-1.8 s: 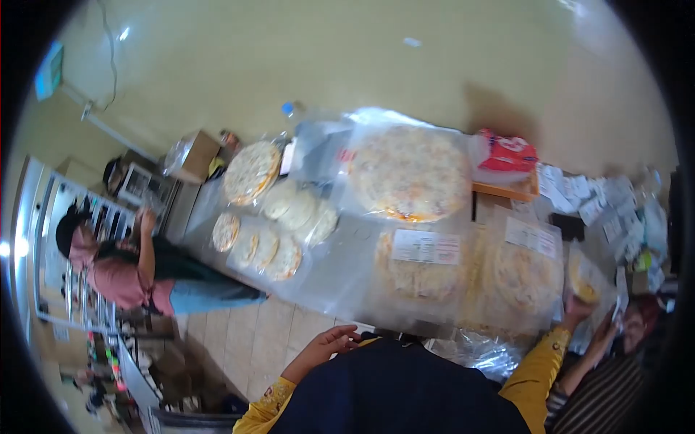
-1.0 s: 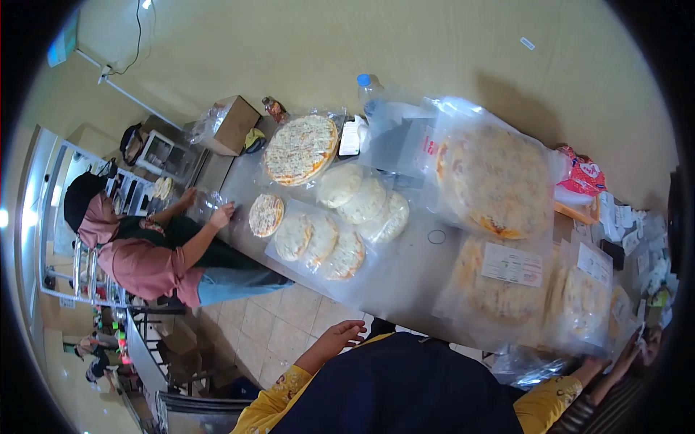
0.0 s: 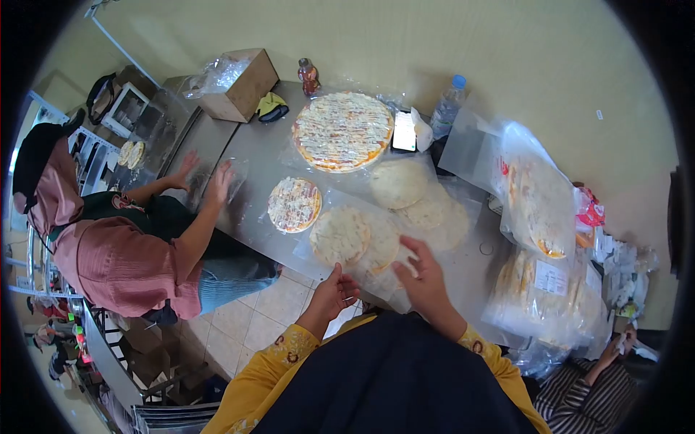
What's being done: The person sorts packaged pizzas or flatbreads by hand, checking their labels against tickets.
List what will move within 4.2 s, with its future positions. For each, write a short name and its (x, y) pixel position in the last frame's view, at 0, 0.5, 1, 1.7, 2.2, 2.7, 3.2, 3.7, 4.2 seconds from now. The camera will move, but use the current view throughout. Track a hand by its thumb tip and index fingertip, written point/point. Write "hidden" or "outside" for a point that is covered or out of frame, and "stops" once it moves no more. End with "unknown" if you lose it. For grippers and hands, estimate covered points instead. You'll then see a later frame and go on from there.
small bagged cheese pizza: (339, 235) (340, 236) (341, 235) (356, 237) (366, 243) (367, 245) (366, 242) (386, 251) (395, 263)
small bagged cheese pizza: (379, 242) (379, 242) (379, 242) (379, 242) (379, 242) (379, 242) (387, 259) (400, 262) hidden
left hand: (336, 265)/(350, 280) (339, 268)/(349, 283) (349, 273)/(352, 279) (348, 273)/(351, 278) (360, 286)/(362, 288) (372, 291)/(372, 295) (362, 289)/(365, 288) (368, 300)/(368, 296) (394, 303)/(395, 304)
right hand: (401, 265)/(404, 242) (379, 284)/(371, 279) (400, 235)/(400, 225) (392, 215)/(395, 209) (407, 224)/(405, 216) (414, 235)/(417, 225) (397, 237)/(403, 231) (420, 239)/(424, 235) (436, 259)/(438, 256)

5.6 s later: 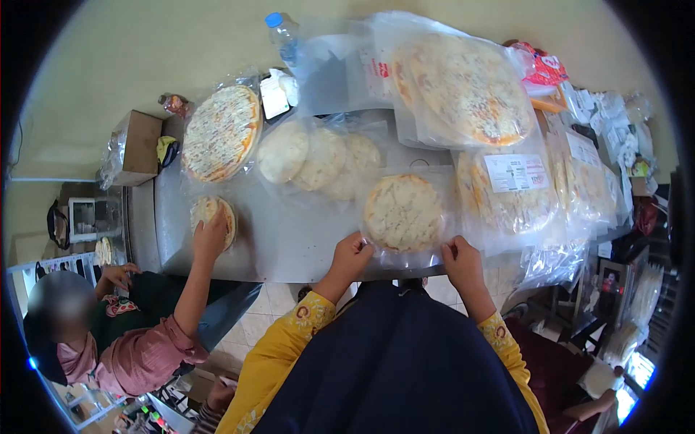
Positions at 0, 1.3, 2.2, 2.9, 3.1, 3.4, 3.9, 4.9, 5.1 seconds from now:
stack of printed pizza labels: hidden (542, 356) (542, 356) (538, 352) (548, 354) (577, 340) (617, 316) (628, 252) (626, 249)
long white sticker backing strip: hidden hidden hidden hidden hidden hidden (642, 167) (582, 114) (583, 99)
left hand: (370, 247)/(375, 242) (522, 310)/(519, 311) (498, 306)/(495, 298) (479, 296)/(479, 269) (490, 295)/(490, 268) (515, 297)/(522, 262) (550, 270)/(553, 253) (607, 261)/(594, 248) (608, 259)/(594, 248)

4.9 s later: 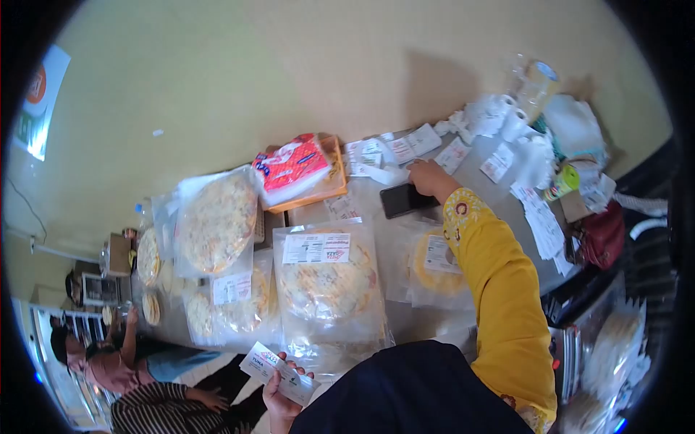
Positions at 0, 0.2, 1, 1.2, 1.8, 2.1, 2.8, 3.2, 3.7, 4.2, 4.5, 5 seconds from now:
stack of printed pizza labels: (278, 374) (281, 370) (218, 385) (201, 402) (318, 429) (383, 383) (360, 376) outside outside outside outside outside
long white sticker backing strip: (386, 174) (378, 153) (399, 177) (377, 321) (388, 336) (406, 269) (404, 248) (397, 305) (367, 382) (374, 372) (382, 357) (385, 331)
left hand: (274, 373)/(282, 356) (279, 372)/(286, 356) (245, 362)/(259, 345) (249, 362)/(270, 348) (351, 382)/(376, 372) (374, 358)/(393, 342) (353, 363)/(375, 342) (342, 368)/(374, 346) (319, 409)/(342, 388) (332, 397)/(360, 376) (343, 373)/(373, 357) (350, 358)/(372, 335)
right hand: (418, 178)/(415, 177) (411, 174)/(404, 174) (421, 183)/(406, 153) (409, 330)/(399, 294) (408, 382)/(413, 356) (426, 249)/(420, 241) (400, 209)/(403, 204) (397, 315)/(395, 306) (374, 406)/(377, 397) (390, 400)/(384, 397) (405, 383)/(397, 383) (390, 378)/(393, 371)

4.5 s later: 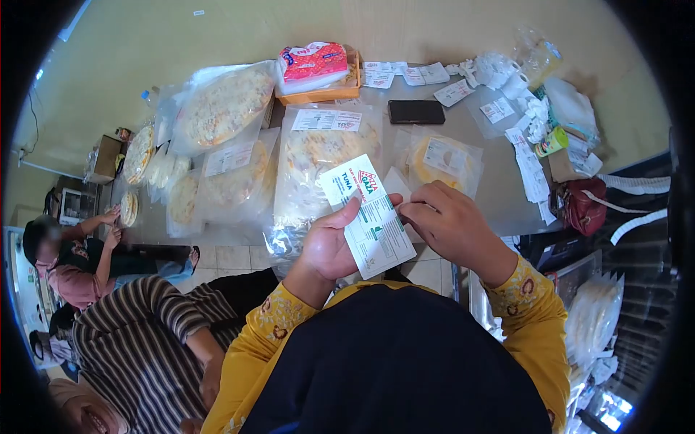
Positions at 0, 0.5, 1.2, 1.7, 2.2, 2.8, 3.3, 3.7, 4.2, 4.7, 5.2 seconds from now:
stack of printed pizza labels: (367, 215) (366, 191) (298, 222) (291, 285) (338, 233) (454, 188) (469, 178) (482, 177) (493, 167) (481, 162) (400, 162)
long white sticker backing strip: (395, 184) (395, 172) (356, 200) (346, 253) (454, 231) (495, 146) (492, 181) (548, 163) (542, 159) (506, 185) hidden
left hand: (354, 194)/(385, 188) (361, 182)/(384, 170) (285, 219)/(330, 202) (270, 268)/(308, 259) (322, 215)/(355, 210) (442, 163)/(463, 163) (461, 154)/(482, 166) (479, 157)/(497, 169) (485, 145)/(509, 153) (474, 141)/(495, 152) (403, 154)/(419, 151)
right hand: (416, 221)/(411, 213) (407, 195)/(410, 190) (316, 250)/(325, 240) (357, 246)/(352, 221) (510, 243)/(502, 227) (501, 146)/(494, 147) (492, 176)/(483, 174) (561, 144)/(555, 155) (550, 147)/(548, 138) (506, 180)/(505, 164) (559, 121)/(558, 126)

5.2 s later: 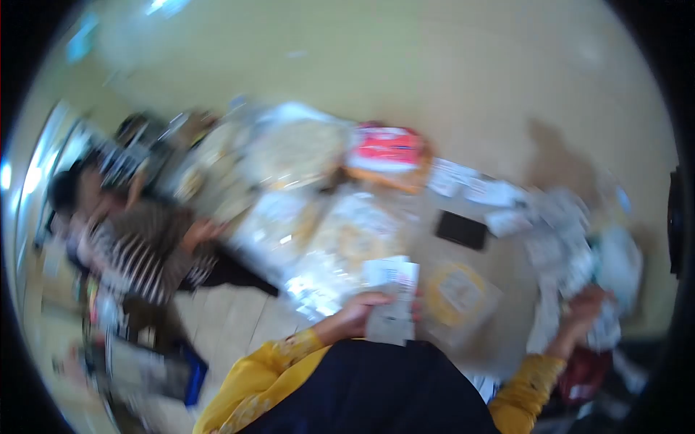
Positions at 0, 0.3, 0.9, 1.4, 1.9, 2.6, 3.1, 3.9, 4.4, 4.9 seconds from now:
stack of printed pizza labels: (391, 298) (352, 302) (239, 287) (200, 268) (207, 268) (188, 245) (206, 232) (198, 221) (193, 224) (199, 233)
single printed pizza label: hidden hidden hidden hidden hidden (221, 241) (216, 259) (212, 243) (227, 216) (230, 208)
left hand: (392, 296)/(417, 292) (355, 305)/(381, 287) (244, 286)/(248, 272) (200, 268)/(207, 261) (203, 263)/(214, 263) (188, 240)/(198, 240) (206, 225)/(215, 226) (200, 215)/(210, 216) (193, 218)/(204, 219) (198, 228)/(208, 227)
right hand: (589, 292)/(585, 297) (609, 243)/(617, 241) (422, 225)/(423, 214) (206, 272)/(209, 262) (217, 272)/(221, 268) (227, 250)/(230, 252) (222, 266)/(225, 268) (219, 251)/(222, 252) (228, 224)/(231, 227) (222, 228)/(228, 223)

